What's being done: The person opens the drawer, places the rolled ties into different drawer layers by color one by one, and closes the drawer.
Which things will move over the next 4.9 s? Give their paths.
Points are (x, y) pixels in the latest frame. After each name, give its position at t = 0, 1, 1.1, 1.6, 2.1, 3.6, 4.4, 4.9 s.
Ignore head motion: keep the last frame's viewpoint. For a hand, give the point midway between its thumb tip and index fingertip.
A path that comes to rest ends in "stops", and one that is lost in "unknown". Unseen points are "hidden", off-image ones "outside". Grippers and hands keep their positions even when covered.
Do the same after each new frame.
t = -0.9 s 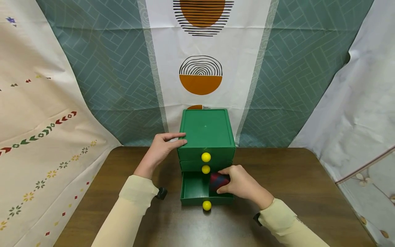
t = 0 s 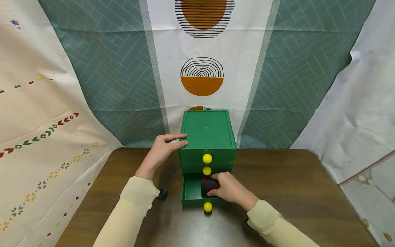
right hand: (206, 190) (205, 188) (205, 188) (210, 187) (210, 192) (205, 208) (205, 205) (205, 199)

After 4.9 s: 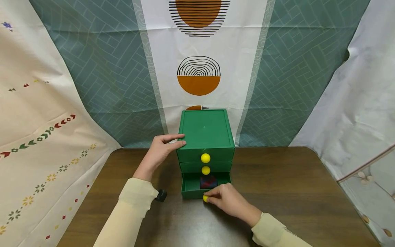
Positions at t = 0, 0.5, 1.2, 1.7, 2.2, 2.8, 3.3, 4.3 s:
green drawer with yellow knob: (202, 190) (202, 187) (202, 185) (202, 184) (202, 183) (201, 181) (201, 178) hidden
right hand: (203, 199) (203, 195) (203, 191) (203, 189) (203, 187) (204, 184) (204, 181) unknown

